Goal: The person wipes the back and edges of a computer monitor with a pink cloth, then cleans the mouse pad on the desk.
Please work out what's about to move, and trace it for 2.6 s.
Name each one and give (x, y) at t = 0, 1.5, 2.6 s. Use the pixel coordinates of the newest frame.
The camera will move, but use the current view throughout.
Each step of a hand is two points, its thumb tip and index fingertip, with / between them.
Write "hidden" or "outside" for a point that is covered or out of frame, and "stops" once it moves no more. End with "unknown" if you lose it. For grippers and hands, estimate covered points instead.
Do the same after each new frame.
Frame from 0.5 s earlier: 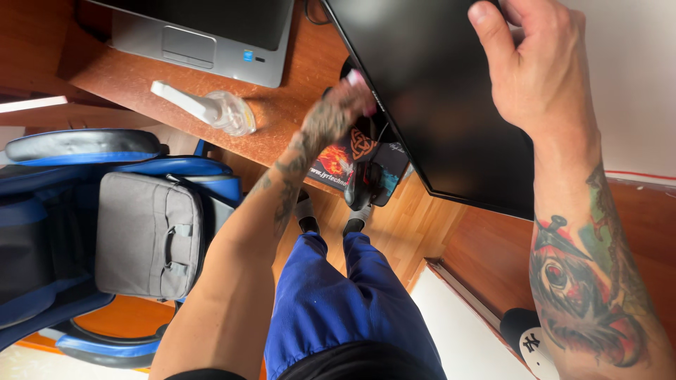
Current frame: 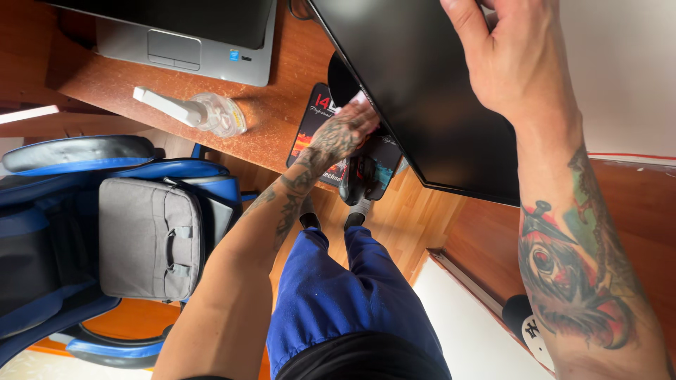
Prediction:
pink checkered cloth: (361, 101) (337, 63) (289, 201)
left hand: (365, 127)/(382, 114) (345, 89)/(355, 66) (265, 196)/(284, 178)
right hand: outside/(464, 11) (466, 1)/(476, 18) (439, 38)/outside

